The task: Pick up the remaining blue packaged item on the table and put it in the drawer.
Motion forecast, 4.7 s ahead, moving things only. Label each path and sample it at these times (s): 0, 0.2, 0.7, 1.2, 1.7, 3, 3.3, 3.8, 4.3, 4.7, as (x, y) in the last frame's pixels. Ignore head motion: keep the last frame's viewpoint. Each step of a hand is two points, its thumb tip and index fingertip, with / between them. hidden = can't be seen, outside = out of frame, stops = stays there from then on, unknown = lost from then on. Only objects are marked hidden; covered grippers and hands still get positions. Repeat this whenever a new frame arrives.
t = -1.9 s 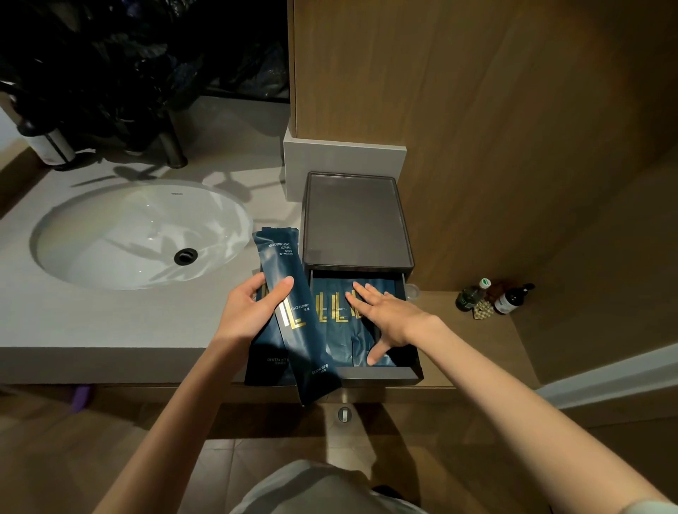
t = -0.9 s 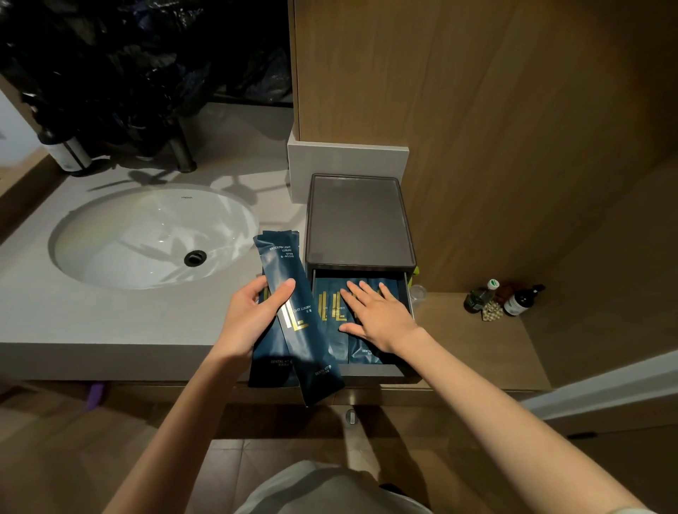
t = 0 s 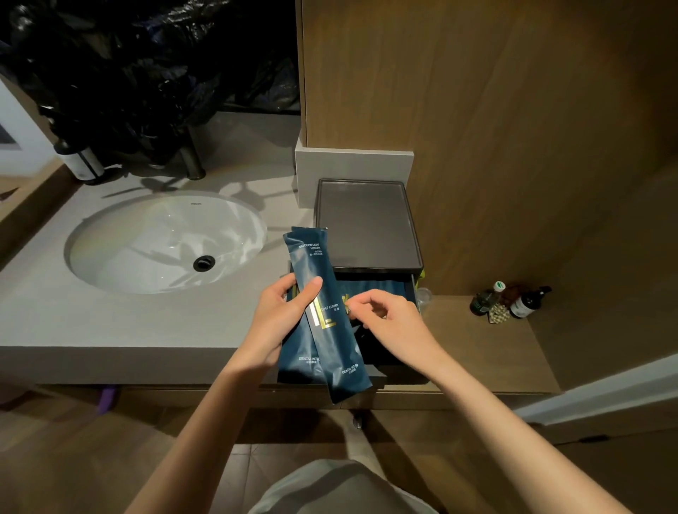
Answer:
long blue packet with gold logo: (325, 313) (340, 312) (398, 341) (351, 322) (340, 320) hidden (334, 320) stops
long blue packet with gold logo: (301, 323) (314, 324) (288, 307) (285, 316) (284, 313) (338, 308) (381, 315) (386, 335) (362, 320) (356, 320)
left hand: (320, 278)/(323, 273) (334, 281)/(336, 271) (298, 291)/(297, 262) (297, 301)/(292, 270) (295, 297)/(289, 268) (330, 295)/(331, 264) (330, 283)/(315, 255) (345, 322)/(320, 287) (343, 328)/(325, 287) (338, 331)/(330, 290)
right hand: (350, 304)/(344, 306) (352, 307)/(352, 307) (398, 323)/(395, 328) (359, 309)/(356, 307) (352, 306)/(355, 298) (352, 300)/(350, 305) (393, 307)/(389, 313) (394, 321)/(391, 326) (377, 299)/(373, 304) (367, 300)/(368, 304)

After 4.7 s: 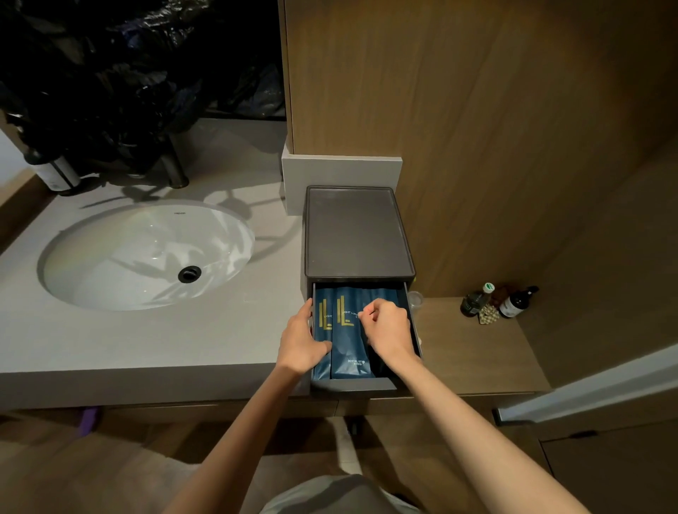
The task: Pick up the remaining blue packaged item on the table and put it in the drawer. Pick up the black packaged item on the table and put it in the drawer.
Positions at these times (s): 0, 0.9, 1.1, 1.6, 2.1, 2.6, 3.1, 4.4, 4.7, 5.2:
left hand: (331, 343)/(322, 301) (334, 350)/(324, 302) (337, 349)/(321, 299) (328, 347)/(314, 303) (206, 365)/(206, 341) outside outside outside outside outside
right hand: (360, 310)/(361, 314) (345, 374)/(336, 298) (351, 372)/(338, 296) (344, 365)/(339, 302) (329, 328)/(314, 305) (106, 434)/(99, 412) outside outside outside outside

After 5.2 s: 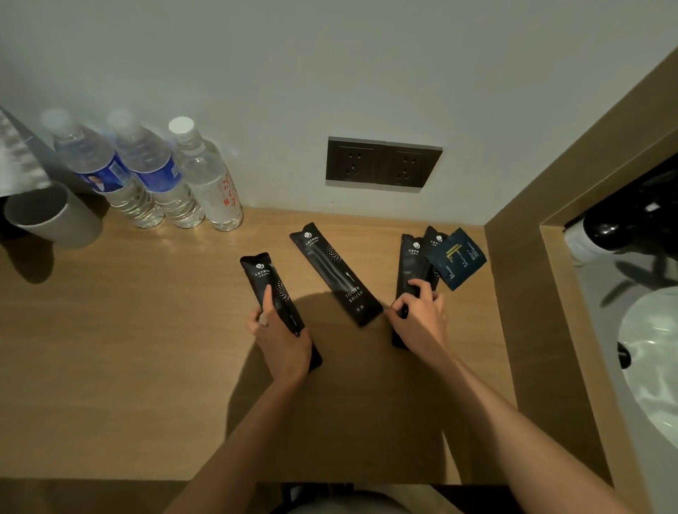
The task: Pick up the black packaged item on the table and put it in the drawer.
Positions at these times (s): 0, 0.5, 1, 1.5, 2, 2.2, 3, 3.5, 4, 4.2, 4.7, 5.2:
black toothbrush packet: (280, 308) (289, 318) (322, 328) (337, 334) (367, 408) (353, 493) outside outside outside outside outside outside
black toothbrush packet: (430, 270) (435, 278) (431, 280) (422, 276) (380, 351) (369, 439) outside outside outside outside outside outside
black toothbrush packet: (409, 284) (419, 286) (424, 288) (413, 285) (365, 359) (351, 448) outside outside outside outside outside outside
left hand: (305, 332)/(268, 287) (310, 332)/(262, 291) (334, 352)/(342, 326) (350, 348)/(359, 331) (406, 410)/(413, 395) (398, 506)/(402, 494) outside unknown
right hand: (386, 310)/(393, 317) (419, 328)/(432, 304) (438, 334)/(446, 290) (450, 338)/(452, 296) (438, 464)/(435, 408) outside/(430, 512) outside unknown

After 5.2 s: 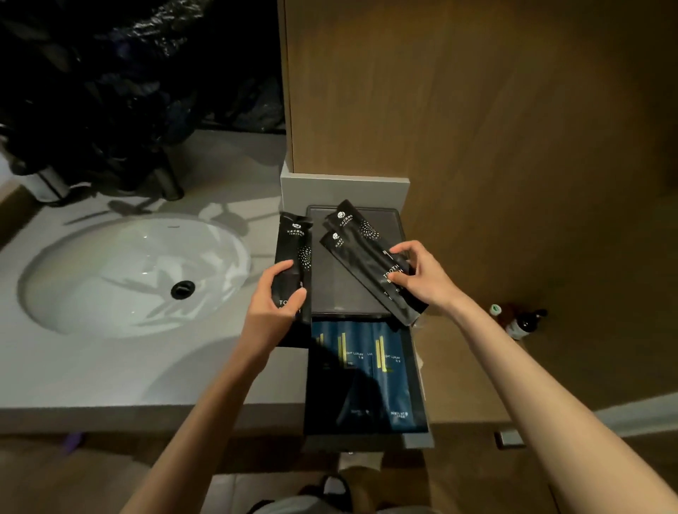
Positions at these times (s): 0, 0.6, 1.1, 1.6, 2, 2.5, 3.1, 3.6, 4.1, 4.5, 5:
black toothbrush packet: (293, 278) (287, 299) (279, 373) (274, 395) (269, 391) (266, 386) (288, 377) (351, 380) (391, 393) (358, 376) (350, 363)
black toothbrush packet: (376, 252) (367, 246) (366, 352) (368, 467) (343, 414) (325, 402) (325, 406) (329, 415) stops
black toothbrush packet: (366, 277) (358, 262) (367, 262) stops
left hand: (303, 291)/(296, 265) (297, 313)/(274, 275) (280, 389)/(264, 336) (280, 417)/(256, 366) (277, 412)/(244, 364) (273, 405)/(243, 361) (288, 394)/(270, 351) (344, 394)/(333, 356) (319, 371)/(304, 344) (313, 373)/(307, 345) (309, 371)/(304, 344)
right hand: (386, 277)/(389, 253) (388, 262)/(393, 250) (399, 347)/(404, 323) (393, 428)/(389, 409) (351, 381)/(346, 369) (335, 376)/(342, 342) (337, 382)/(331, 351) (363, 363)/(361, 383) (396, 377)/(394, 393) (371, 352)/(372, 375) (360, 340)/(361, 338)

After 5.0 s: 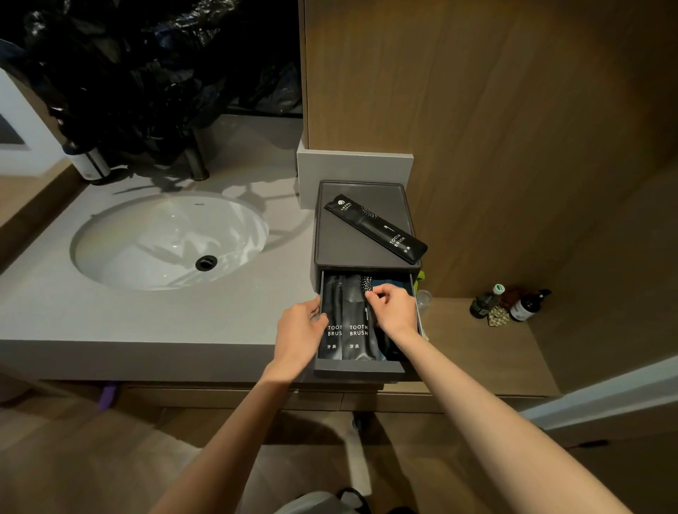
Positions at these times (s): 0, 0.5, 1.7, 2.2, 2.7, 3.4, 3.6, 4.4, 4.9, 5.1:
black toothbrush packet: (376, 228) (376, 228) (370, 223) (364, 217) (376, 230) (415, 334) (423, 340) (380, 318) stops
left hand: (322, 314)/(318, 294) (321, 315)/(320, 294) (342, 274)/(341, 248) (336, 274)/(340, 256) (338, 278)/(340, 257) (370, 331)/(367, 307) (372, 334)/(370, 308) (361, 337)/(353, 297) (357, 336)/(354, 295) (362, 329)/(355, 289)
right hand: (367, 292)/(368, 292) (370, 304)/(370, 283) (388, 243)/(393, 222) (380, 244)/(387, 215) (400, 234)/(399, 231) (441, 339)/(439, 343) (453, 346)/(448, 348) (400, 331)/(397, 318) (388, 335)/(394, 297) (374, 330)/(375, 294)

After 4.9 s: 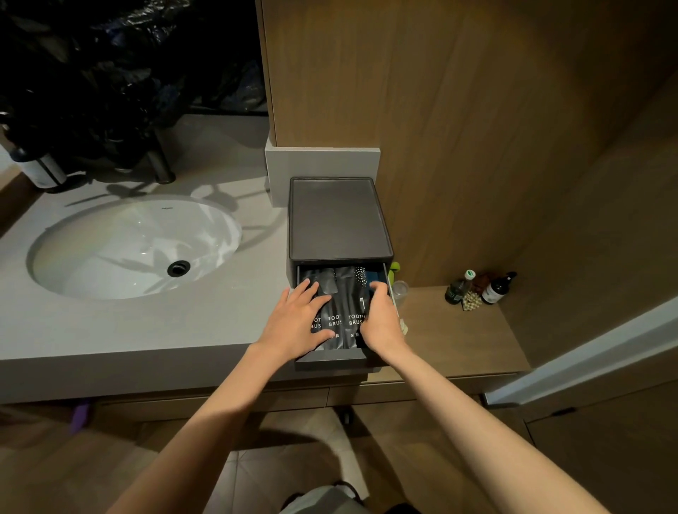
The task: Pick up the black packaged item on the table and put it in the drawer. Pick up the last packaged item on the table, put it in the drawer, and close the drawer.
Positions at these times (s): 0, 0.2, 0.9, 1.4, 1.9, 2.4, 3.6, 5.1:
left hand: (336, 327)/(330, 287) (340, 320)/(331, 282) (331, 300)/(325, 272) (330, 309)/(323, 281) (327, 307)/(318, 279) (331, 319)/(318, 280) (174, 357)/(172, 330) outside
right hand: (366, 323)/(369, 286) (352, 319)/(351, 285) (337, 339)/(346, 291) (337, 339)/(346, 292) (337, 340)/(350, 290) (339, 333)/(346, 286) (260, 317)/(244, 293) outside

